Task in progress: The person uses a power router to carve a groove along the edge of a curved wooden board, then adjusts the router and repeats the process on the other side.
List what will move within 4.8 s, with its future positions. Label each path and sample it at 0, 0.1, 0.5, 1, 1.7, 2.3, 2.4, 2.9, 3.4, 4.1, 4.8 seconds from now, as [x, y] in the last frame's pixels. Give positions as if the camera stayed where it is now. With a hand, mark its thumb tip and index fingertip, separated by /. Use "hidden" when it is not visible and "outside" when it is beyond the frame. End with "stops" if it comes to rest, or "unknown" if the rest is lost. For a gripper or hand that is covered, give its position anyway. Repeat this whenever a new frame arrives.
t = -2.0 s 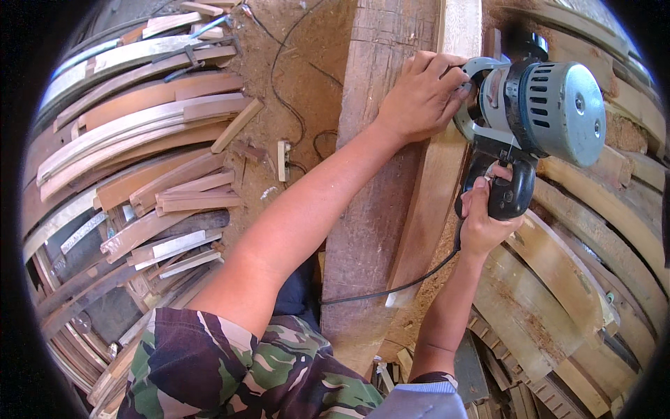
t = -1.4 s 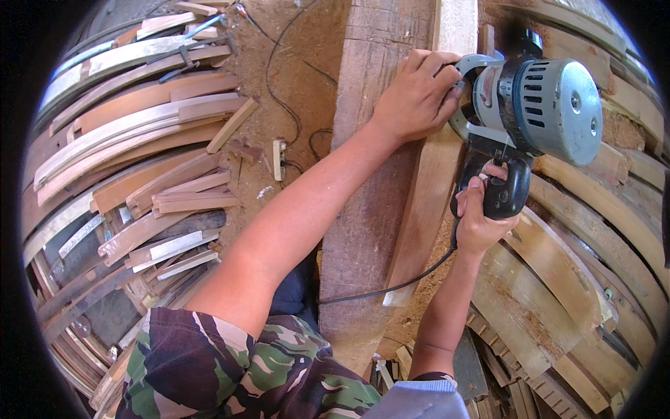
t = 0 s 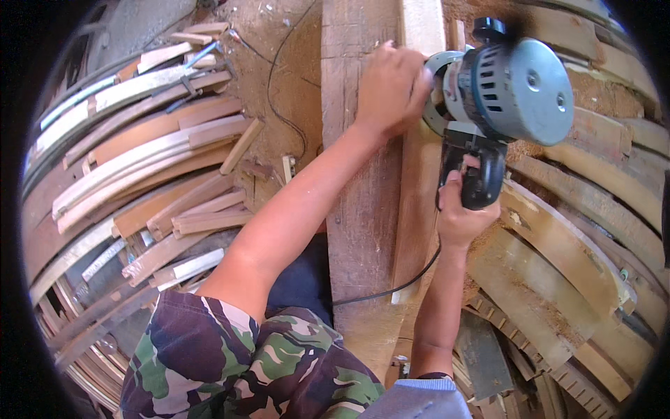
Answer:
blue-grey power router with wooden guide: [492, 96] [494, 100] [529, 200] [488, 219] [459, 214] [450, 214] [450, 214] [458, 235] [483, 292] [464, 297] [459, 295]
long curved wooden board: [421, 141] [415, 117] [410, 82] [411, 73] [397, 79] [399, 87] [399, 89] [414, 24] [412, 104] [417, 232] [417, 239]
left hand: [428, 74]/[419, 58] [434, 45]/[413, 19] [425, 13]/outside [415, 3]/outside [393, 1]/[388, 8] outside/[398, 2] outside [440, 41]/outside [426, 68]/[414, 9] [393, 232]/[419, 195] [397, 236]/[421, 198]
right hand: [456, 175]/[469, 160] [454, 182]/[469, 168] [483, 251]/[498, 242] [461, 259]/[473, 252] [440, 253]/[450, 244] [433, 253]/[442, 244] [433, 253]/[442, 243] [439, 268]/[449, 259] [451, 333]/[464, 325] [423, 338]/[438, 330] [420, 332]/[429, 326]

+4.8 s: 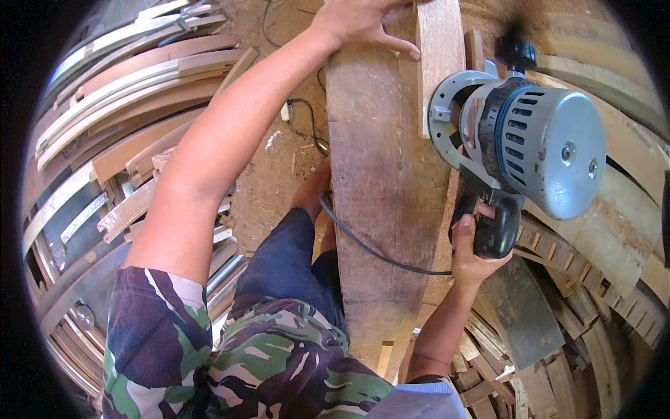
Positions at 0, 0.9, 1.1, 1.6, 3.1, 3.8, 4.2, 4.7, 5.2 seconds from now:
blue-grey power router with wooden guide: [513, 138] [514, 136] [515, 130] [519, 115] [519, 114] [513, 195] [507, 193] [487, 173] [483, 178]
long curved wooden board: [441, 37] [439, 15] [439, 14] hidden outside [392, 8] [378, 20] [383, 37] [379, 48]
right hand: [467, 216]/[478, 208] [462, 218]/[476, 211] [462, 214]/[477, 208] [467, 202]/[482, 194] [463, 180]/[482, 169] [476, 235]/[488, 229] [475, 234]/[486, 227] [474, 208]/[481, 199] [489, 200]/[487, 193]

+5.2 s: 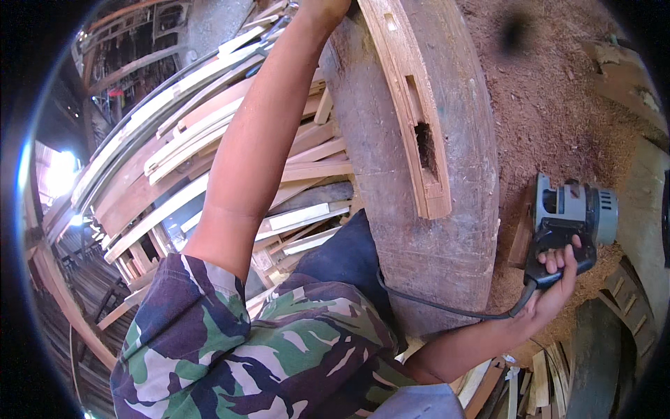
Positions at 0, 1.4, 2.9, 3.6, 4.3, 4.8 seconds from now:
blue-grey power router with wooden guide: [571, 217] [578, 226] [581, 231] [601, 268] [469, 372] [426, 339]
long curved wooden board: [405, 68] [408, 43] [411, 55] [424, 21] outside outside
left hand: outside outside outside outside [437, 323]/[458, 308] [335, 329]/[356, 302]
right hand: [570, 250]/[574, 237] [587, 276]/[584, 251] [580, 272]/[584, 253] [573, 301]/[593, 288] [411, 368]/[424, 368] [357, 239]/[372, 237]

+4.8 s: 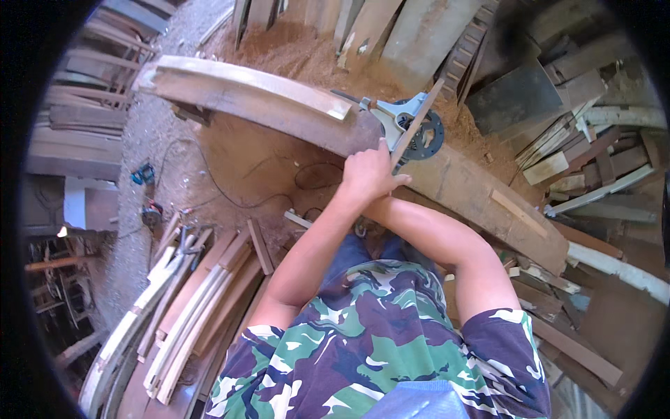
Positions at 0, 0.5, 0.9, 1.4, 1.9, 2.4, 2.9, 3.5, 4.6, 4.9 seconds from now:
blue-grey power router with wooden guide: [406, 128] [388, 131] [378, 136] [381, 134] [367, 134] [375, 135] [381, 135] [376, 142] [392, 142] [391, 144]
left hand: [397, 173]/[376, 145] [351, 157]/[346, 139] [339, 144]/[335, 132] [333, 130]/[332, 119] [329, 130]/[328, 118] [342, 137]/[335, 124] [346, 154]/[337, 143] [333, 142]/[326, 130] [343, 147]/[341, 134] [343, 155]/[342, 143]
right hand: [359, 197]/[362, 191] [439, 148]/[432, 154] [414, 137]/[414, 134] [416, 152]/[420, 139] [427, 159]/[428, 142] [414, 169]/[433, 151] [383, 156]/[405, 132] [387, 164]/[409, 141] [424, 147]/[426, 140] [424, 147]/[422, 140]

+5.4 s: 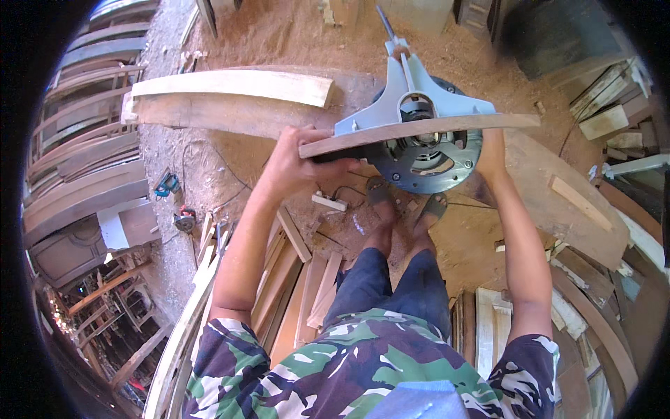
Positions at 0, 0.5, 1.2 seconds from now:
blue-grey power router with wooden guide: [419, 132] [436, 127] [432, 155]
left hand: [353, 165]/[347, 146] [400, 202]/[380, 188] [401, 65]/[402, 34]
right hand: [464, 125]/[463, 109] [479, 117]/[454, 119] [450, 216]/[438, 212]

